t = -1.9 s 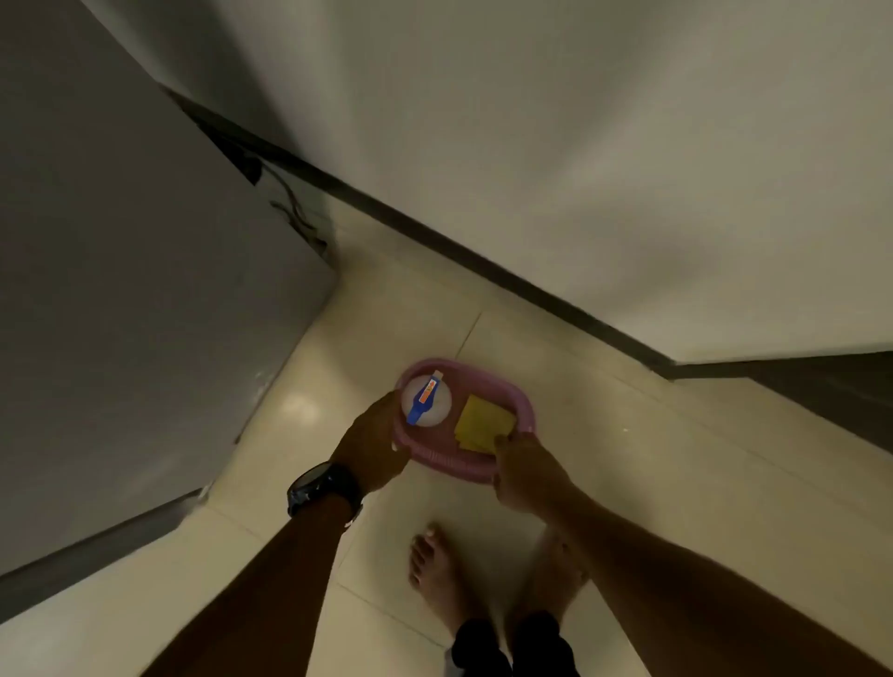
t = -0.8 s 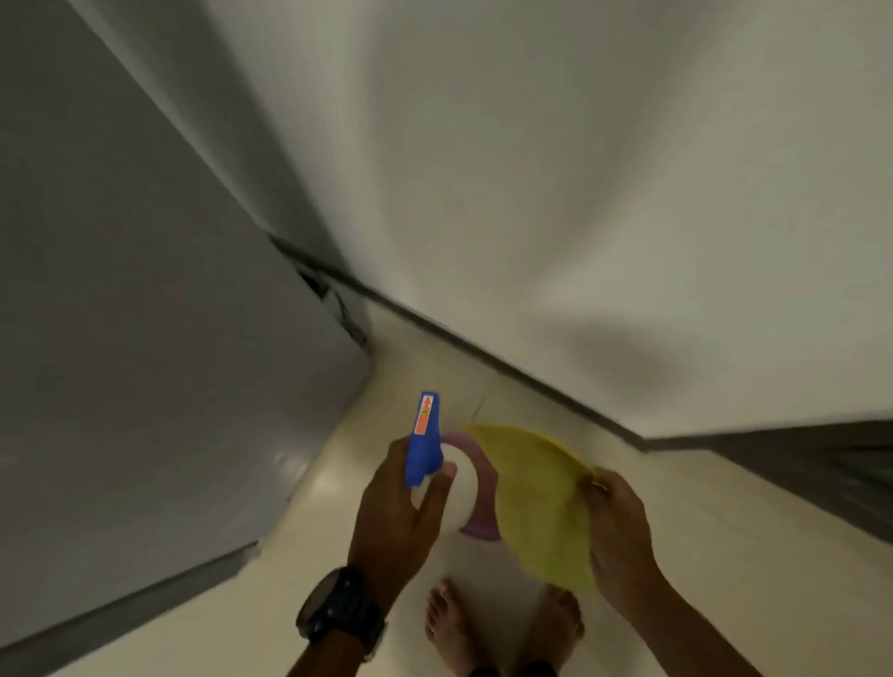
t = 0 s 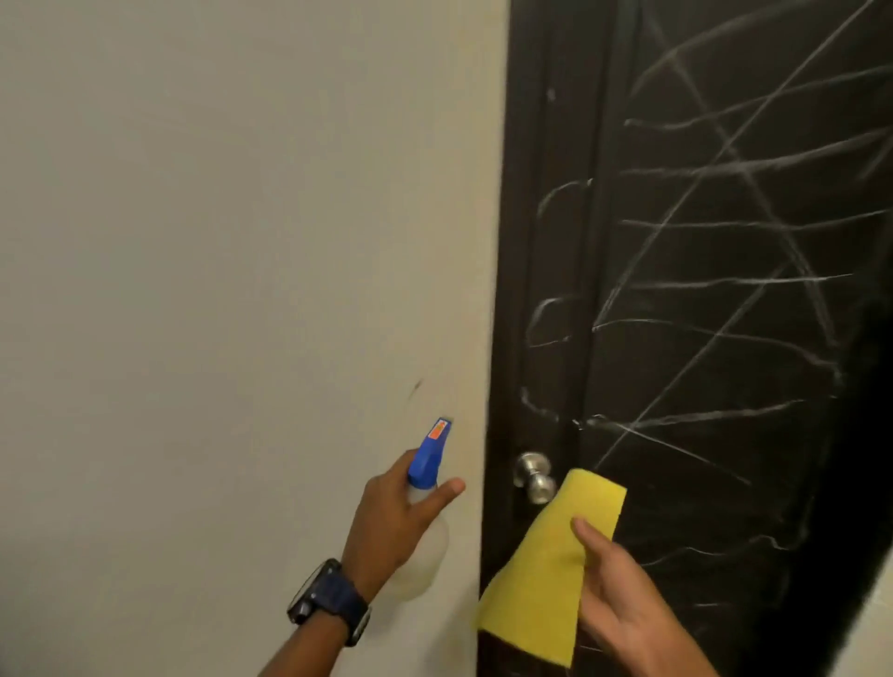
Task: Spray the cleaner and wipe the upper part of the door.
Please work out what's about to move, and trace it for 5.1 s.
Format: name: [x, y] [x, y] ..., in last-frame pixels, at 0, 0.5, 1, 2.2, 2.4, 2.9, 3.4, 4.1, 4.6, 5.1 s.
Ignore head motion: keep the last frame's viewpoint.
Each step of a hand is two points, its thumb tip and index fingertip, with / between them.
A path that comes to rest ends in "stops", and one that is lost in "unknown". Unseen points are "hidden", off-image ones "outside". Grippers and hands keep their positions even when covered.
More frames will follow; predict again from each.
white spray bottle with blue nozzle: [421, 523] [714, 359] outside outside outside outside outside outside outside outside
yellow cleaning cloth: [554, 569] outside outside outside outside outside outside outside outside outside
left hand: [463, 483]/[443, 467] [777, 297]/[745, 305] outside outside outside outside outside outside outside outside
right hand: [564, 527]/[544, 531] outside outside outside outside outside outside outside outside outside

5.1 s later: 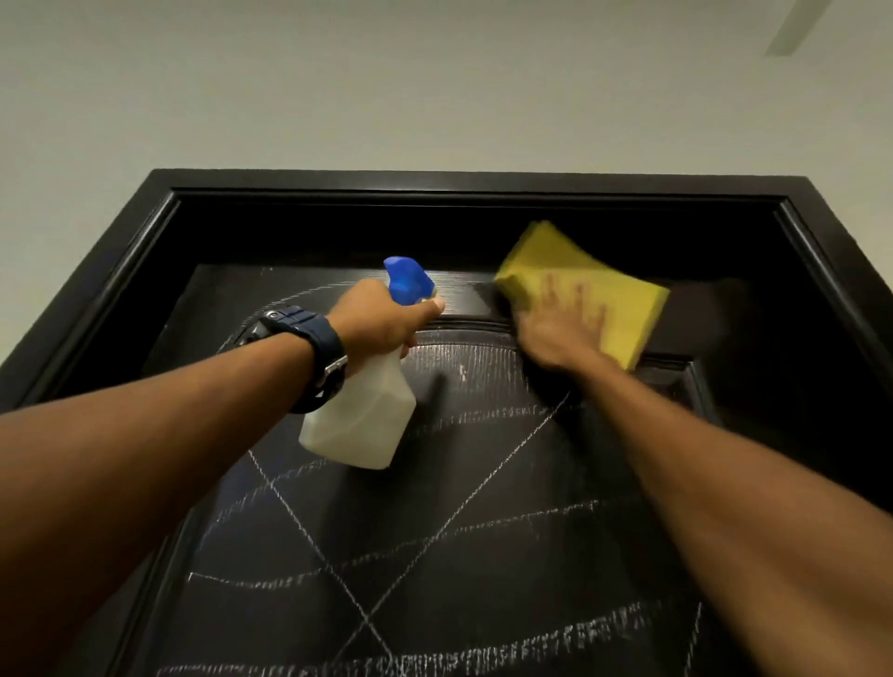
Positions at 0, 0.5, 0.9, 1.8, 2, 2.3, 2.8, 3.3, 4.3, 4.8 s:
white spray bottle with blue nozzle: [371, 380] [342, 357] [249, 334] [138, 334] [123, 340] [105, 351] [174, 390] [311, 422] [511, 473] [516, 471]
yellow cleaning cloth: [583, 296] [581, 298] [525, 293] [290, 302] [249, 320] [282, 297] [556, 359] [570, 346] [716, 427] [699, 419]
left hand: [443, 300]/[421, 328] [408, 287]/[382, 301] [318, 264]/[292, 290] [179, 239]/[170, 285] [167, 244]/[159, 289] [157, 254]/[152, 298] [231, 287]/[223, 331] [381, 317]/[360, 361] [572, 355]/[542, 400] [587, 350]/[559, 400]
right hand: [521, 306]/[534, 279] [507, 300]/[523, 282] [468, 292]/[491, 287] [234, 325]/[246, 279] [169, 347]/[203, 291] [215, 309]/[246, 277] [496, 350]/[529, 370] [532, 379]/[537, 358] [662, 461]/[678, 403] [649, 456]/[649, 393]

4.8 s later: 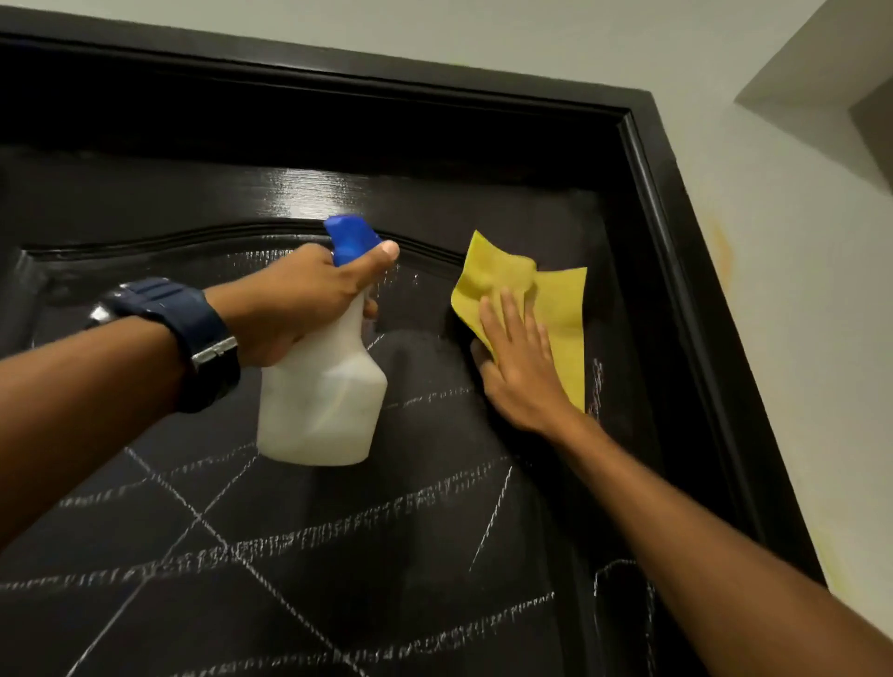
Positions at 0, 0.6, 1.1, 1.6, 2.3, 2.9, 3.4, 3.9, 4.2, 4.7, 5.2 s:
white spray bottle with blue nozzle: [329, 363] [384, 429] [346, 447] [268, 485] [152, 472] outside outside outside outside outside outside
yellow cleaning cloth: [525, 315] [521, 374] [497, 330] [440, 333] [324, 417] [256, 391] [139, 413] [3, 500] [11, 324] outside [21, 525]
left hand: [397, 239]/[379, 294] [446, 301]/[425, 353] [403, 311]/[386, 367] [330, 336]/[314, 401] [236, 312]/[218, 372] [16, 351]/[7, 421] outside outside outside outside outside
right hand: [480, 350]/[487, 294] [466, 422]/[475, 352] [436, 369]/[444, 311] [369, 380]/[384, 315] [253, 486]/[263, 401] [162, 447]/[208, 359] [30, 484]/[105, 378] outside outside outside outside

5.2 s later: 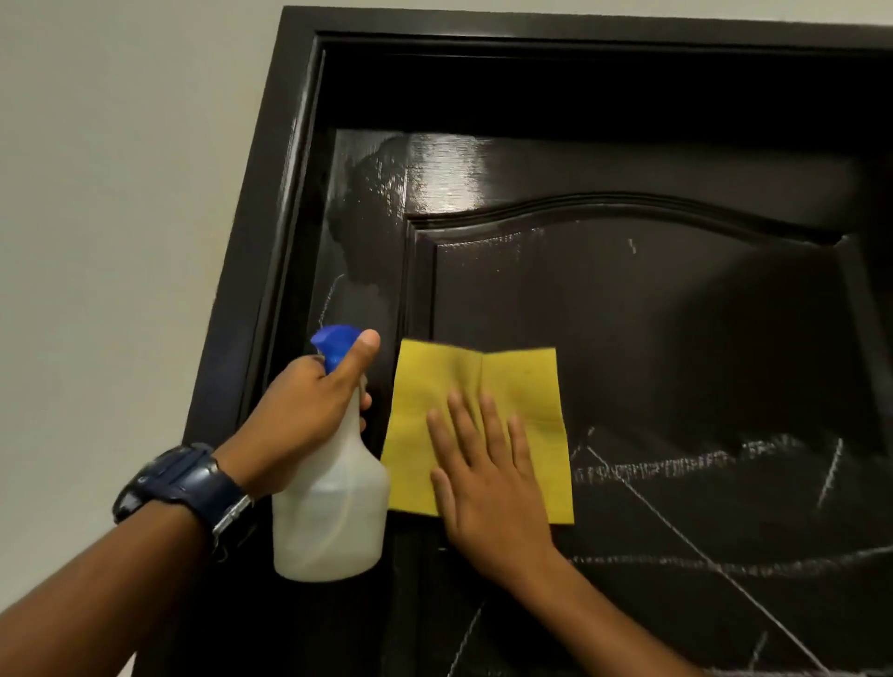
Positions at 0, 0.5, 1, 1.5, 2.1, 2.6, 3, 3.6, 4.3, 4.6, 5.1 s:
white spray bottle with blue nozzle: [333, 472] [426, 480] [611, 468] [784, 491] [804, 478] [835, 460] [861, 465] [879, 491] [872, 617] [847, 644] [848, 645]
yellow cleaning cloth: [477, 431] [613, 364] [846, 439] [827, 299] outside outside outside [872, 210] outside [885, 350] [793, 429]
left hand: [375, 330]/[371, 391] [468, 352]/[457, 413] [659, 332]/[619, 402] [821, 351]/[768, 415] [846, 343]/[794, 400] outside/[837, 390] outside/[844, 389] outside/[846, 423] [873, 457]/[826, 514] [841, 489]/[807, 546] [855, 480]/[797, 543]
right hand: [434, 466]/[438, 403] [572, 390]/[589, 339] [801, 476]/[811, 426] [793, 341]/[809, 300] [865, 329]/[890, 283] [857, 314]/[883, 263] outside [838, 228]/[881, 173] [879, 397]/outside [835, 366]/[839, 321] [749, 482]/[728, 401]

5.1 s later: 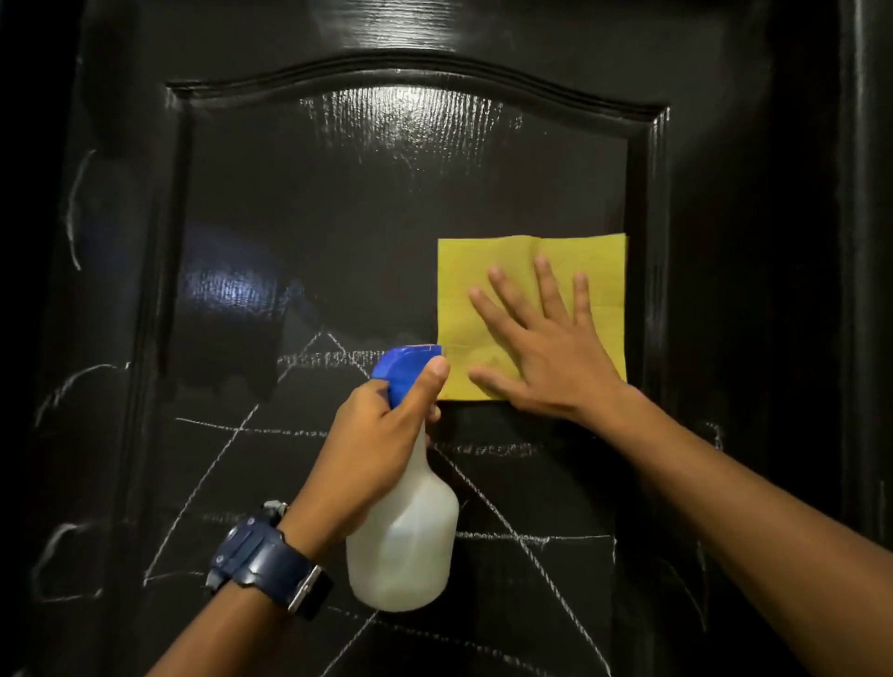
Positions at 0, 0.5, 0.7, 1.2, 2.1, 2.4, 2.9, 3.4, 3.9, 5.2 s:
white spray bottle with blue nozzle: [403, 494] [303, 502] [236, 467] [60, 439] outside outside outside [0, 502] [82, 522] [431, 496]
yellow cleaning cloth: [532, 318] [491, 332] [471, 288] [317, 289] [185, 492] [207, 265] [227, 413] [346, 509] [446, 463] [714, 332]
left hand: [444, 348]/[439, 415] [341, 362]/[342, 426] [273, 330]/[281, 392] [98, 308]/[122, 369] outside/[29, 397] outside/[34, 389] [10, 349]/[58, 406] [24, 366]/[87, 423] [119, 394]/[166, 441] [459, 374]/[463, 426]
right hand: [475, 368]/[480, 290] [430, 387]/[429, 310] [395, 326]/[416, 252] [250, 329]/[274, 254] [126, 544]/[137, 462] [154, 300]/[169, 241] [178, 441]/[197, 376] [299, 540]/[320, 471] [401, 495]/[416, 432] [658, 369]/[712, 315]

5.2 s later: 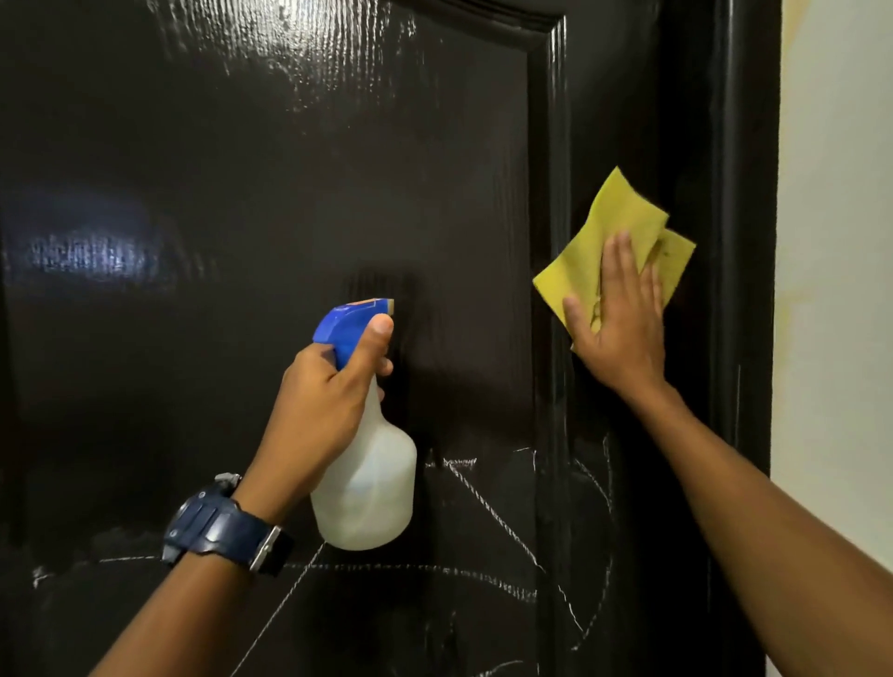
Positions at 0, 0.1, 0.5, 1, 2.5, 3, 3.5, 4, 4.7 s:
white spray bottle with blue nozzle: [363, 438] [375, 441] [416, 428] [433, 491] [353, 596] [320, 605] [211, 632] [12, 662] outside
yellow cleaning cloth: [615, 257] [614, 321] [609, 285] [610, 408] [520, 495] [465, 499] [446, 462] [296, 491] [91, 541]
left hand: [378, 314]/[389, 368] [390, 315]/[400, 370] [427, 305]/[435, 354] [446, 367]/[452, 412] [348, 471]/[368, 493] [319, 478]/[338, 514] [214, 504]/[239, 527] [17, 528]/[62, 553] outside
right hand: [569, 296]/[614, 241] [570, 364]/[610, 308] [568, 326]/[617, 263] [562, 452]/[590, 382] [467, 547]/[470, 474] [415, 571]/[421, 482] [433, 539]/[385, 477] [272, 574]/[215, 514] [33, 607]/[19, 519]

